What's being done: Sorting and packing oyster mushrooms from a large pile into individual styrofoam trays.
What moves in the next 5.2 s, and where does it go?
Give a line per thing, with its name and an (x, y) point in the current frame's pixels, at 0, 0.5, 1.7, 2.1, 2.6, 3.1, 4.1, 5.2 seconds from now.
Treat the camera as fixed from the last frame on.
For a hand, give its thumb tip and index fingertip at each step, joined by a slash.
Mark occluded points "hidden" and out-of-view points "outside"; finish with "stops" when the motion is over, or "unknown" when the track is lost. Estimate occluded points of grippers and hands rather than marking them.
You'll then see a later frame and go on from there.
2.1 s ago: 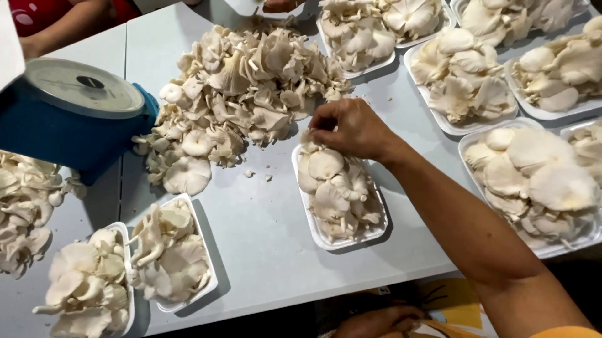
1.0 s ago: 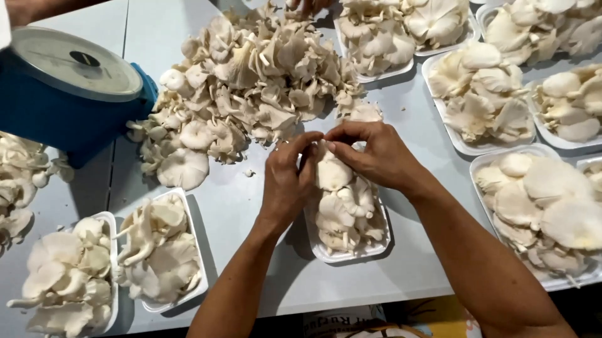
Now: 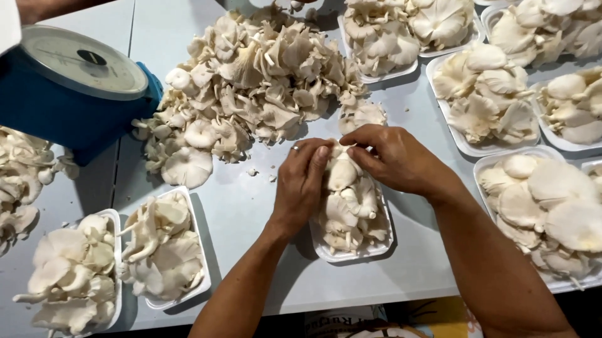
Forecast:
left hand: (321, 149)/(332, 144) (315, 148)/(318, 142) (299, 136)/(302, 128) (308, 159)/(314, 154) (309, 167)/(326, 146) (320, 161)/(330, 149) (321, 155)/(331, 143) (269, 193)/(255, 168)
right hand: (350, 152)/(343, 146) (351, 153)/(341, 149) (337, 137)/(339, 164) (339, 133)/(344, 165) (340, 129)/(347, 166) (340, 132)/(359, 171) (350, 122)/(335, 151) (372, 126)/(370, 142)

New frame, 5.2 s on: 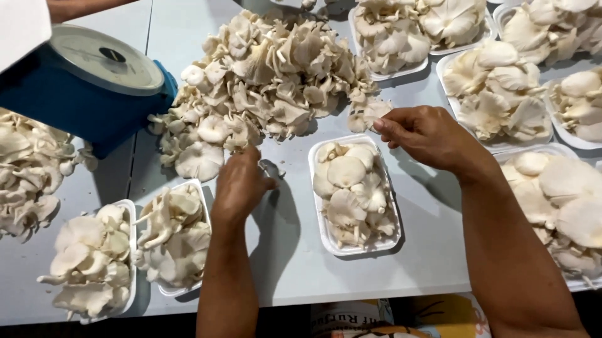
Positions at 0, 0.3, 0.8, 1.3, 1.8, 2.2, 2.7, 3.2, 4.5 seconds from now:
styrofoam tray of oyster mushrooms: (355, 195) (355, 195) (355, 195) (355, 195) (355, 195) (355, 195) (351, 197) (338, 192) (85, 105)
blue dial weighing scale: (92, 84) (92, 84) (92, 84) (107, 83) (84, 80) (71, 86) (63, 103) stops
left hand: (277, 188)/(264, 164) (285, 156)/(282, 145) (160, 133)/(166, 131) (91, 54)/(94, 94) (86, 78)/(66, 89) (56, 101)/(55, 113) (32, 128)/(21, 134) (260, 289)/(262, 256) (253, 282)/(255, 266)
right hand: (380, 122)/(377, 138) (381, 126)/(377, 130) (420, 184)/(416, 175) (410, 267)/(403, 251) (398, 239)/(398, 216) (391, 235)/(399, 205) (391, 228)/(390, 215) (379, 215)/(375, 198) (137, 115)/(134, 107)

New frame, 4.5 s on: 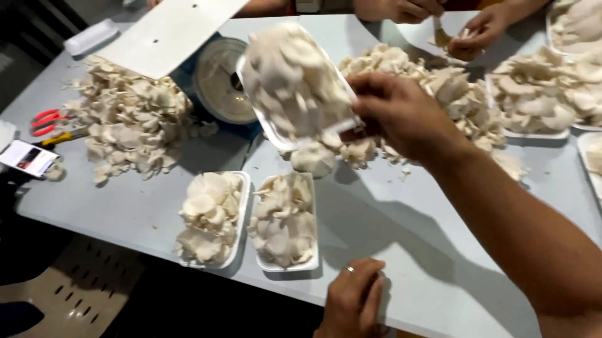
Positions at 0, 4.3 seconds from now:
styrofoam tray of oyster mushrooms: (296, 86) (216, 12)
right hand: (350, 104)/(337, 97) outside

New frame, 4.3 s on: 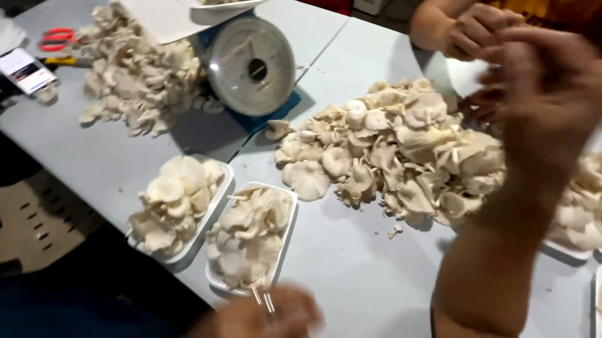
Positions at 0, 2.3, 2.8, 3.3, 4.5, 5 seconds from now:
right hand: (512, 40)/(498, 40) (572, 55)/(538, 54) (566, 57)/(534, 55) (562, 64)/(535, 56) (555, 68)/(523, 67) (562, 69)/(533, 64)

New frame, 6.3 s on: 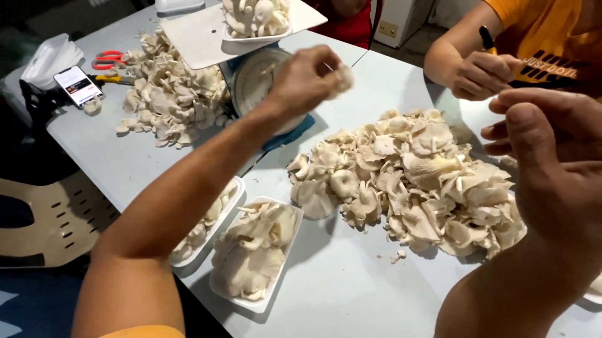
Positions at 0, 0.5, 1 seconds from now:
small round white oyster mushroom: (342, 79) (276, 9) hidden
left hand: (350, 78)/(344, 73) (269, 2)/outside unknown
right hand: (522, 102)/(508, 97) (522, 100)/(509, 96) (510, 96)/(500, 89)

